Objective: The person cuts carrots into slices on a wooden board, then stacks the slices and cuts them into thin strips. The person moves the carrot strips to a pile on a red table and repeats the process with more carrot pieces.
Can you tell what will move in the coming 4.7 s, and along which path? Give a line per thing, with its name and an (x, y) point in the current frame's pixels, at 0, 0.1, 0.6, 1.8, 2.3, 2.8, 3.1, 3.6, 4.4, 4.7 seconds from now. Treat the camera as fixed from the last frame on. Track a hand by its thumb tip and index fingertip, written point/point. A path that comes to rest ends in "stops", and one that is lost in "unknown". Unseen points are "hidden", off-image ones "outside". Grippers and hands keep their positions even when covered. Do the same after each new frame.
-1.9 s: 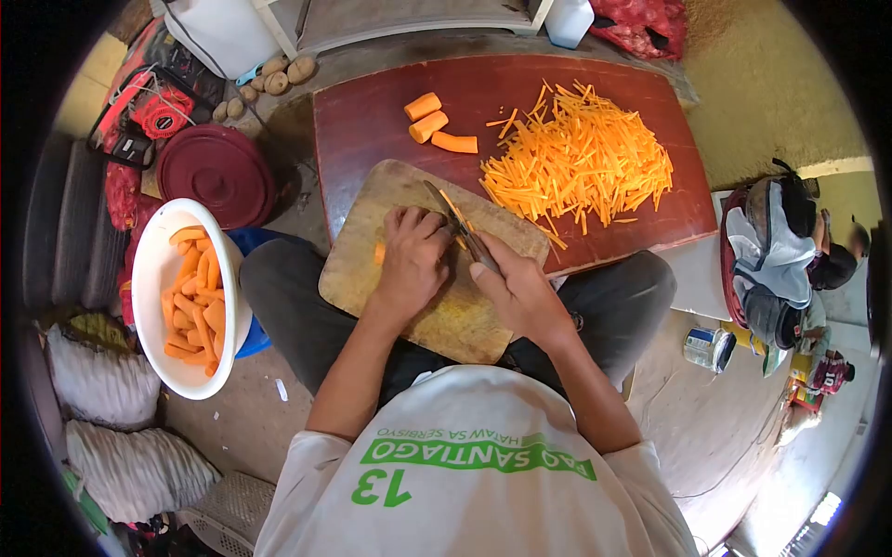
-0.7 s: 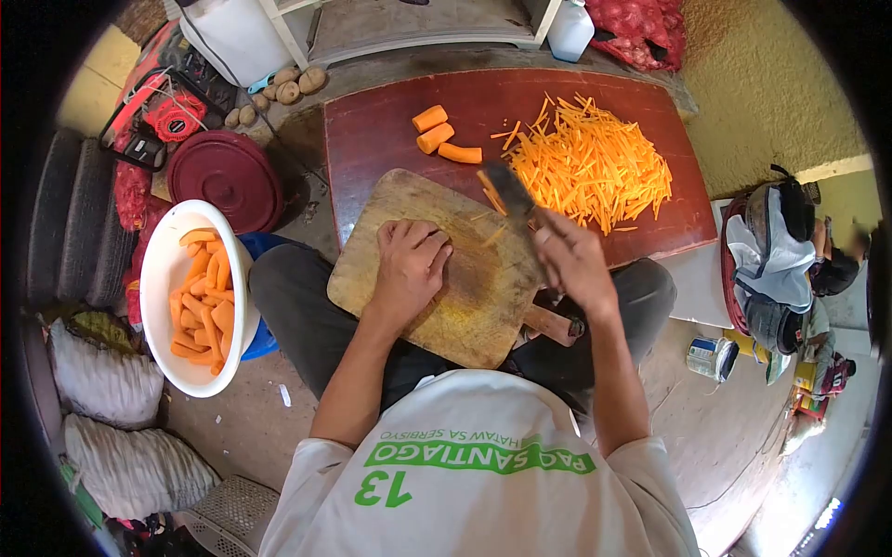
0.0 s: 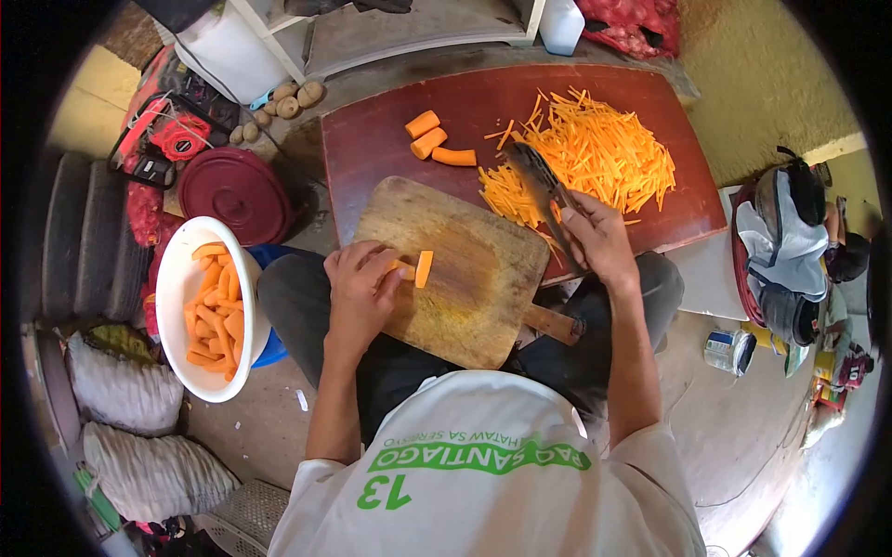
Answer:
kitchen knife: (546, 199) (562, 214) (553, 245) (482, 269) (485, 265) (480, 266) (468, 246) (464, 245) (456, 252) (470, 246)
carrot slice: (424, 269) (424, 269) hidden hidden (440, 235) (454, 246) (456, 246) (452, 245) (444, 233) (440, 228)
carrot slice: (403, 269) (402, 269) (385, 263) (385, 263) (385, 263) (385, 263) (385, 263) (385, 263) (385, 263) hidden
left hand: (400, 274)/(397, 257) (402, 276)/(397, 260) (541, 205)/(539, 178) (438, 268)/(442, 255) (445, 266)/(446, 254) (438, 272)/(448, 247) (434, 271)/(448, 243) (434, 269)/(446, 242) (437, 271)/(437, 253) (425, 261)/(427, 247)
right hand: (559, 215)/(550, 206) (554, 223)/(558, 193) (555, 285)/(553, 251) (501, 310)/(499, 282) (503, 306)/(503, 277) (498, 309)/(498, 269) (485, 280)/(480, 251) (485, 277)/(482, 250) (474, 288)/(470, 258) (483, 283)/(483, 252)

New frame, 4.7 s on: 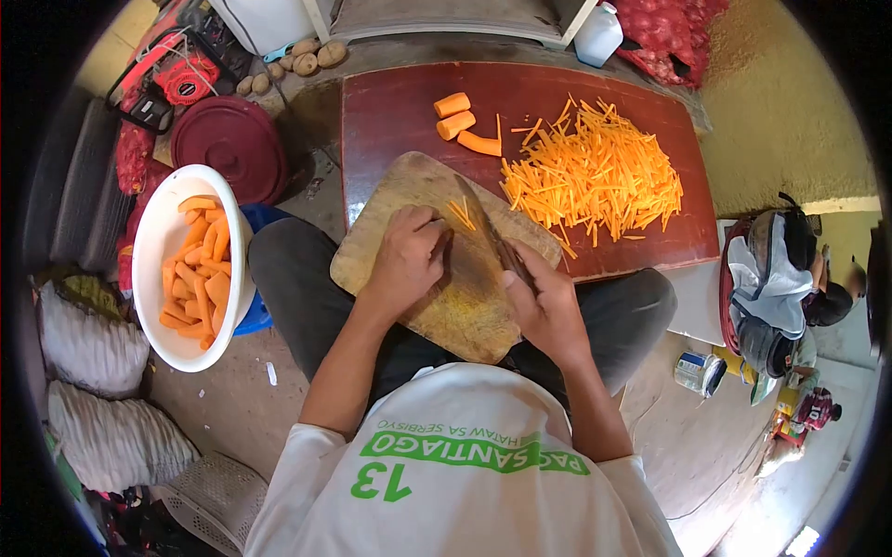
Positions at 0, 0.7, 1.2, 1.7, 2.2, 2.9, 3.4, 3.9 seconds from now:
kitchen knife: (495, 237) (580, 235) (583, 259) (565, 286) (517, 260) (488, 249) (485, 239) (478, 231)
carrot slice: hidden hidden hidden (415, 249) (470, 236) (472, 227) (476, 242) (471, 224)
left hand: (439, 245)/(444, 230) (461, 229)/(458, 218) (568, 206)/(571, 184) (428, 247)/(427, 220) (457, 248)/(471, 230) (458, 261)/(466, 240) stops
right hand: (505, 276)/(506, 245) (580, 253)/(586, 220) (580, 302)/(587, 269) (560, 312)/(565, 278) (525, 302)/(528, 273) (498, 292)/(503, 260) (496, 280)/(498, 248) (492, 268)/(490, 239)

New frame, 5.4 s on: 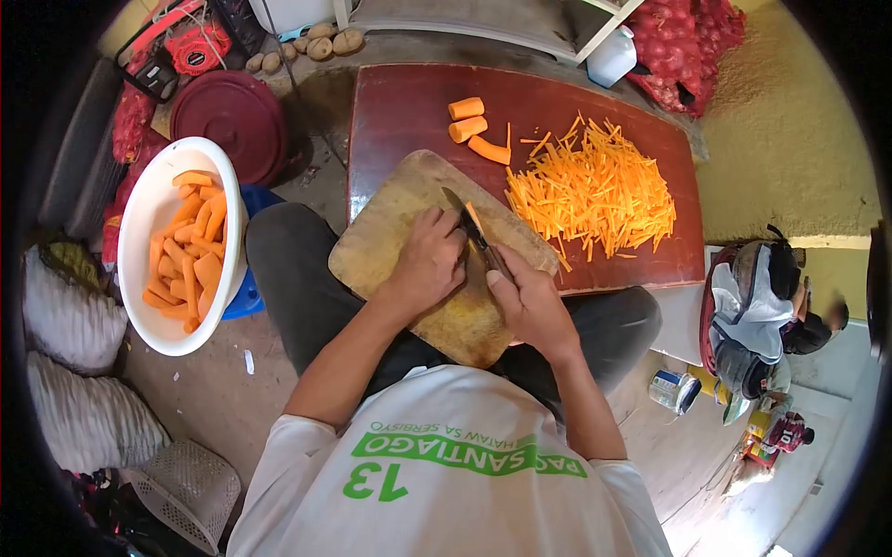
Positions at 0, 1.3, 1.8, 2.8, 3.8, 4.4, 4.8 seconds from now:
kitchen knife: (478, 238) (487, 278) (484, 278) (612, 213) (581, 219) (582, 221) (600, 217)
left hand: (457, 260)/(459, 242) (481, 221)/(492, 190) (467, 228)/(468, 190) (513, 228)/(517, 209) (564, 182)/(564, 153) (583, 168)/(580, 144) (474, 137)/(480, 117)
right hand: (491, 274)/(490, 248) (489, 320)/(487, 283) (491, 330)/(493, 289) (626, 231)/(615, 216) (569, 266)/(584, 232) (573, 269)/(584, 237) (594, 256)/(608, 228)

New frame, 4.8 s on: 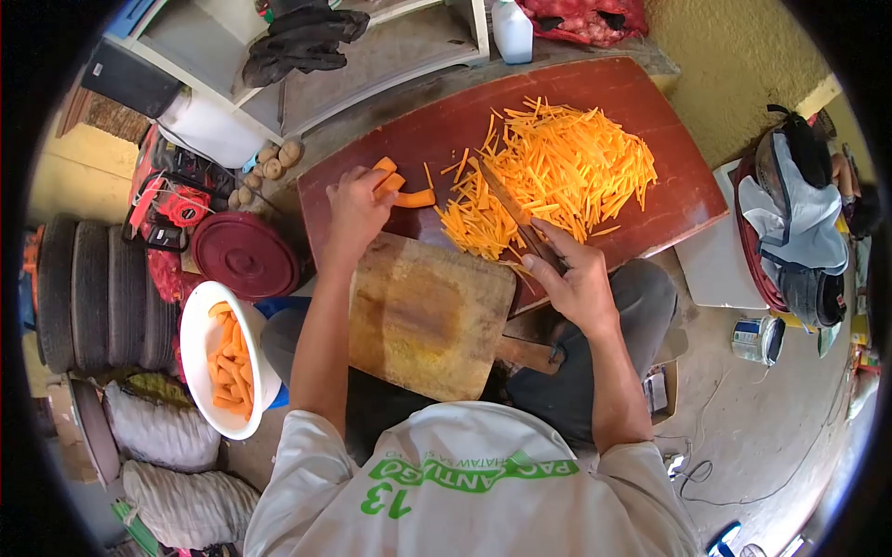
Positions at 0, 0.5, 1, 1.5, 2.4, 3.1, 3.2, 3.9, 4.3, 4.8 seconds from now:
kitchen knife: (519, 216) (516, 220) (504, 230) (449, 311) (442, 319) (429, 303) (427, 301) (425, 302) (429, 308) (421, 293)
peeled carrot chunk: (389, 185) (388, 185) (398, 272) (406, 292) (410, 285) stops
left hand: (390, 197)/(387, 177) (387, 204)/(393, 177) (394, 285)/(390, 250) (411, 311)/(402, 294) (414, 316)/(416, 291) (409, 311)/(414, 286) (409, 310)/(415, 287) (412, 307)/(409, 291) (411, 315)/(413, 292) (406, 312)/(410, 293)
right hand: (528, 260)/(535, 222) (526, 258)/(533, 225) (511, 271)/(519, 233) (470, 346)/(464, 316) (462, 366)/(461, 317) (449, 345)/(451, 308) (447, 340)/(448, 305) (452, 345)/(449, 308) (452, 351)/(454, 311) (436, 325)/(434, 298)

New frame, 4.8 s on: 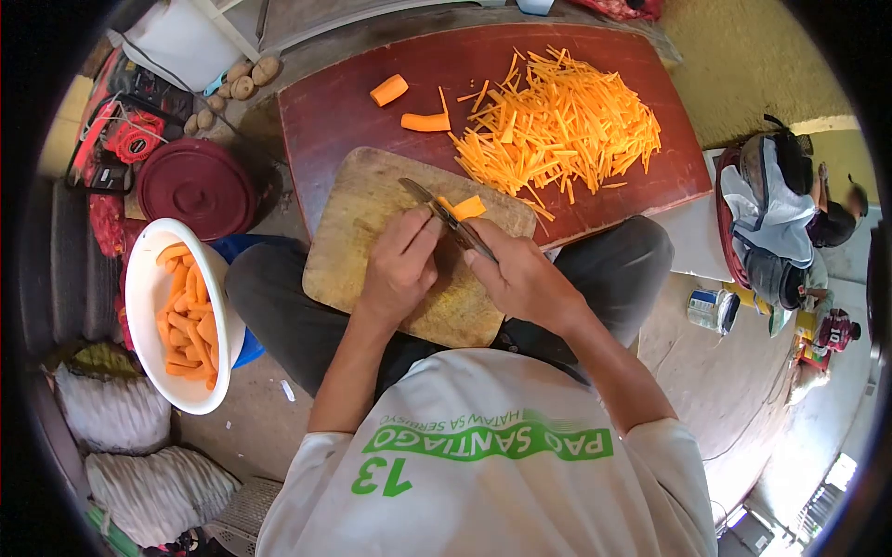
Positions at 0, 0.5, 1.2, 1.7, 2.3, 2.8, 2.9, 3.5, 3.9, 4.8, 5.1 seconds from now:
kitchen knife: (452, 221) (464, 231) (458, 231) (465, 238) (460, 240) (459, 238) (462, 239) (467, 253) (460, 238) (477, 246) (512, 272)
left hand: (423, 244)/(437, 221) (419, 244)/(430, 221) (421, 251)/(436, 224) (418, 247)/(431, 222) (422, 259)/(434, 226) (411, 248)/(426, 220) (412, 250)/(425, 220) (420, 255)/(432, 225) (413, 244)/(427, 218) (424, 239)/(423, 218) (431, 232)/(428, 202)
right hand: (470, 259)/(465, 228) (496, 282)/(488, 239) (477, 268)/(470, 235) (495, 288)/(489, 243) (484, 283)/(479, 250) (491, 289)/(484, 251) (493, 290)/(485, 251) (484, 282)/(480, 254) (493, 283)/(483, 255) (503, 290)/(496, 267) (532, 316)/(525, 289)

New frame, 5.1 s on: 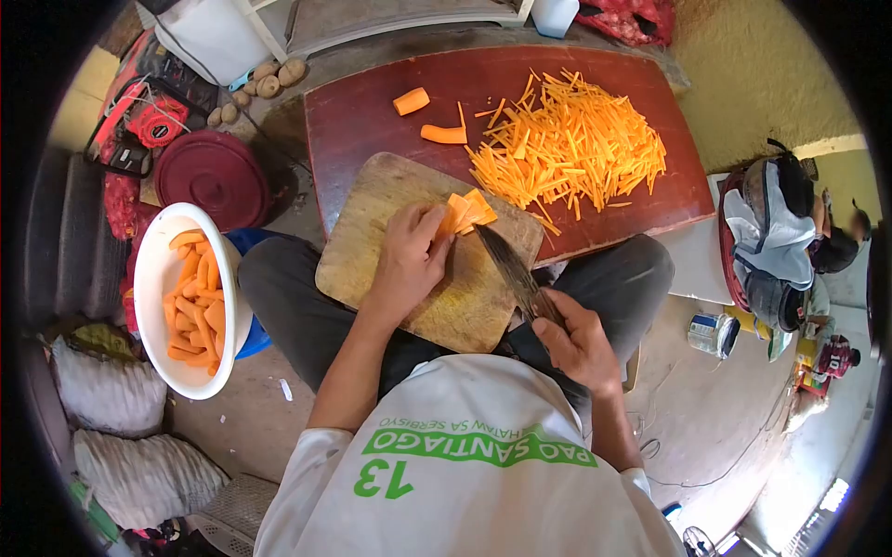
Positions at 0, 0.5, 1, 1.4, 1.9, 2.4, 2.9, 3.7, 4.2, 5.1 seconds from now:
kitchen knife: (519, 278) (535, 267) (456, 246) (488, 228) (493, 266) (487, 276) (473, 280) (463, 266) (462, 266) (469, 278)
peeled carrot chunk: (445, 227) (438, 252) (427, 255) (427, 255) (427, 248) (441, 241) (438, 237) (445, 243) (446, 246) (445, 251)
stack of carrot slices: (471, 210) (471, 210) (401, 197) (394, 191) stops
left hand: (444, 237)/(443, 209) (446, 263)/(443, 228) (412, 226)/(396, 204) (411, 224)/(392, 197) (430, 270)/(426, 246) (435, 267)/(439, 246) (430, 269)/(439, 242) (442, 277)/(446, 253) stops
right hand: (536, 321)/(530, 295) (545, 302)/(538, 295) (467, 257)/(470, 271) (498, 263)/(490, 250) (511, 311)/(504, 280) (498, 313)/(499, 274) (487, 330)/(491, 286) (481, 309)/(479, 275) (483, 311)/(482, 282) (485, 320)/(483, 286)

